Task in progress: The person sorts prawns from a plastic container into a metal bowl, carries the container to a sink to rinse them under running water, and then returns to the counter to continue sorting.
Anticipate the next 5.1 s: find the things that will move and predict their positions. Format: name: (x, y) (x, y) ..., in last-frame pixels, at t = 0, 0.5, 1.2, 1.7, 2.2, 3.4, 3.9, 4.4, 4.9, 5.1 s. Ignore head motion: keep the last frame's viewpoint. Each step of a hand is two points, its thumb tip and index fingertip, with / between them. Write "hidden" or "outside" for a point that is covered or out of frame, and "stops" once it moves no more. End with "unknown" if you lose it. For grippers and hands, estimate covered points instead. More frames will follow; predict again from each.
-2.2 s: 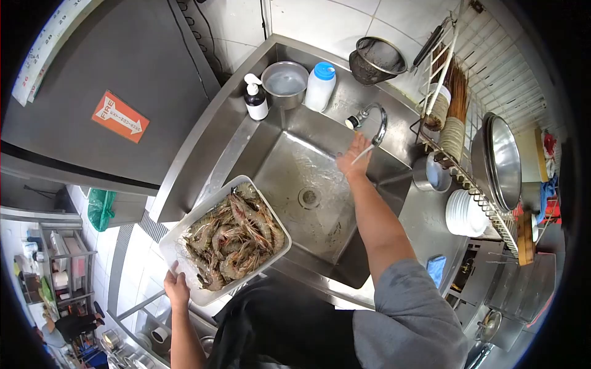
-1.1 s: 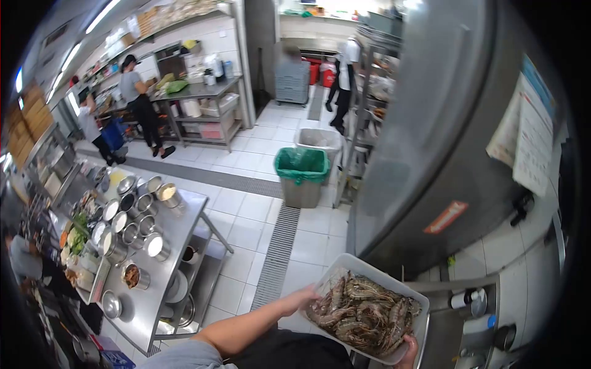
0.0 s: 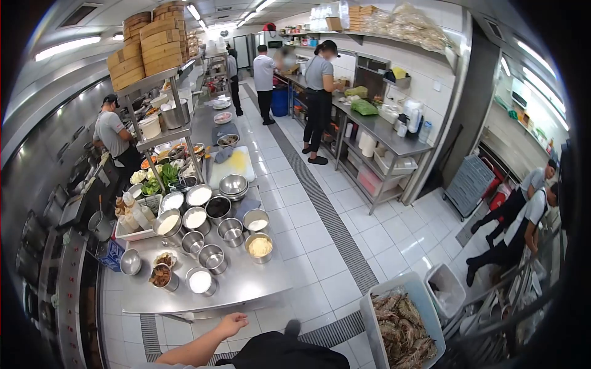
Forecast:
white plastic container of prawns: (404, 327) (407, 243) (396, 164) (356, 142) (298, 120) (225, 130) (225, 134) (225, 133) (223, 124) (223, 124)
raw prawn: hidden hidden hidden hidden hidden (223, 138) (213, 127) (220, 130) hidden hidden

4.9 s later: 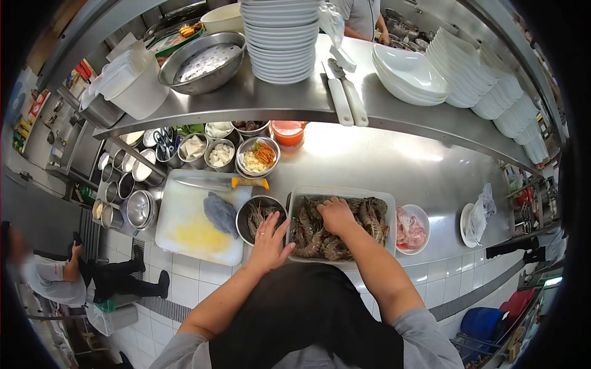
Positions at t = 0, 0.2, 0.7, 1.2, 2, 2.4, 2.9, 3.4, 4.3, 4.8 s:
raw prawn: hidden (324, 202) (326, 216) (311, 233) (267, 220) hidden hidden hidden hidden hidden
raw prawn: hidden hidden hidden hidden (340, 191) (308, 214) (296, 219) (268, 210) (262, 208) (263, 212)
left hand: (292, 244)/(287, 221) (274, 240)/(269, 218) (315, 222)/(317, 207) (305, 228)/(307, 224) (258, 232)/(251, 213) (293, 216)/(295, 210) (282, 221)/(289, 219) (245, 238)/(240, 227) (271, 234)/(272, 219) (267, 243)/(264, 227)
right hand: (327, 218)/(322, 209) (334, 208)/(331, 195) (333, 223)/(332, 205) (339, 221)/(339, 211) (341, 206)/(342, 189) (317, 218)/(316, 206) (310, 226)/(306, 219) (336, 205)/(338, 197) (339, 211)/(338, 202) (335, 212)/(335, 201)

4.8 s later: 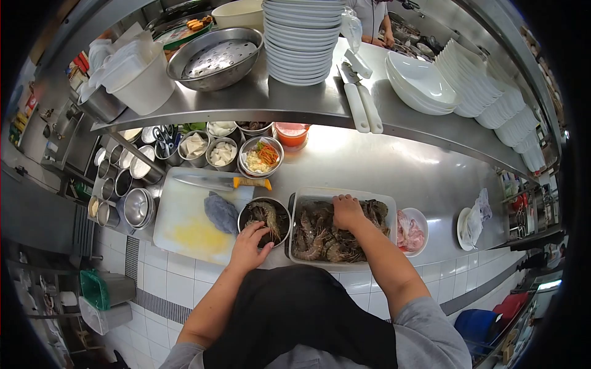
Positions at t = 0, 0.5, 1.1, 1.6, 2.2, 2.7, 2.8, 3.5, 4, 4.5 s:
raw prawn: hidden (371, 190) (268, 212) (268, 212) hidden hidden hidden hidden hidden hidden
raw prawn: hidden hidden hidden (306, 217) (307, 219) (264, 221) (264, 221) (264, 221) (264, 221) hidden
raw prawn: hidden hidden hidden hidden hidden hidden hidden hidden (314, 232) (330, 224)
left hand: (271, 245)/(268, 229) (261, 240)/(257, 227) (254, 235)/(250, 221) (254, 242)/(252, 230) (260, 234)/(259, 221) (250, 244)/(246, 229) (250, 244)/(246, 229) (249, 242)/(245, 229) (253, 239)/(250, 224) (314, 231)/(317, 214)
right hand: (338, 214)/(337, 204) (370, 199)/(370, 184) (302, 204)/(300, 190) (309, 226)/(314, 211) (316, 230)/(310, 211) (311, 230)/(306, 222) (306, 238)/(301, 230) (306, 238)/(306, 230) (315, 230)/(315, 227) (347, 217)/(344, 216)

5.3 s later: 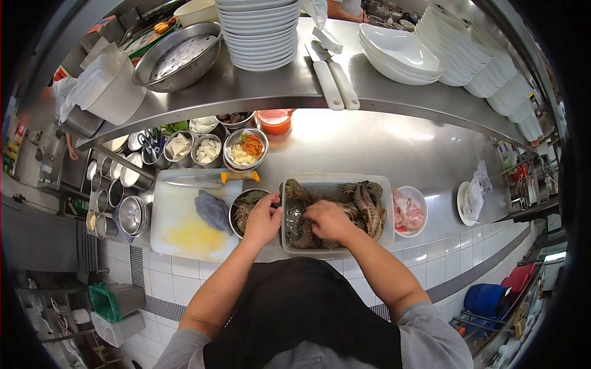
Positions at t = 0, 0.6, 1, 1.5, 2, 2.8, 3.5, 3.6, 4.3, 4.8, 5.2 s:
raw prawn: hidden hidden hidden hidden hidden hidden hidden hidden (325, 207) (245, 203) (259, 208)
left hand: (281, 210)/(276, 194) (246, 232)/(241, 219) (252, 238)/(248, 226) (271, 223)/(269, 208) (306, 184)/(302, 179) (297, 217)/(292, 202) (293, 220)/(289, 206) (293, 220)/(289, 206) (319, 215)/(319, 204) (236, 207)/(239, 202) (255, 227)/(247, 207)
right hand: (315, 224)/(309, 217) (329, 187)/(327, 174) (303, 229)/(303, 228) (327, 190)/(324, 183) (339, 188)/(337, 182) (302, 234)/(303, 230) (316, 219)/(313, 211) (319, 218)/(315, 209) (337, 207)/(332, 202) (333, 209)/(332, 204) (313, 229)/(311, 222)

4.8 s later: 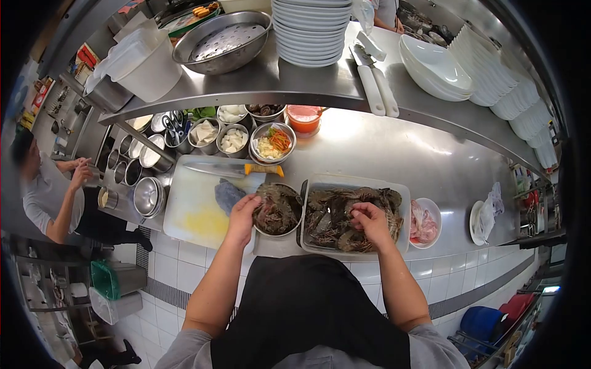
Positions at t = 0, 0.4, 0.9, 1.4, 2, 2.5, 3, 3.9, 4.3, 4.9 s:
raw prawn: (269, 196) (282, 203) (282, 203) hidden hidden hidden hidden hidden hidden hidden
left hand: (259, 199)/(263, 195) (275, 222)/(269, 200) (275, 218)/(271, 205) (284, 225)/(285, 203) (289, 229)/(288, 208) (282, 227)/(279, 207) (287, 224)/(284, 204) (281, 227)/(278, 208) (282, 227)/(279, 209) (286, 223)/(284, 205)
right hand: (354, 211)/(353, 207) (333, 229)/(331, 222) (325, 239)/(322, 237) (347, 216)/(341, 213) (353, 215)/(347, 205) (348, 207)/(346, 195) (374, 203)/(376, 193) (344, 209)/(338, 199) (343, 217)/(337, 199) (370, 197)/(372, 191)

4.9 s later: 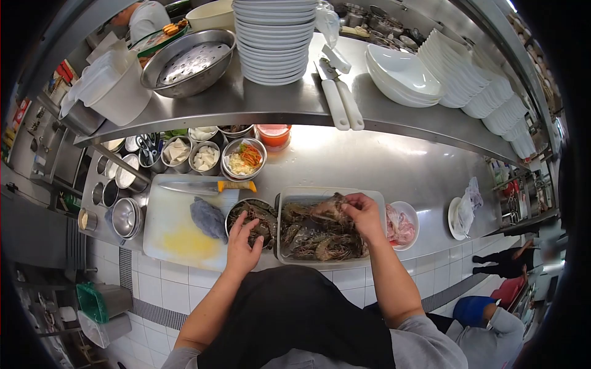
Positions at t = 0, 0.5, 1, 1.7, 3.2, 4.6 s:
raw prawn: (332, 208) (315, 220) (307, 225) (297, 209) (297, 209) hidden
left hand: (261, 238)/(257, 221) (313, 232)/(310, 223) (310, 239)/(305, 225) (325, 251)/(323, 238) (315, 249)/(315, 240) (315, 228)/(315, 222)
right hand: (343, 206)/(344, 200) (319, 229)/(325, 216) (318, 238)/(321, 227) (350, 240)/(352, 236) (369, 226)/(376, 216) (329, 225)/(325, 217)

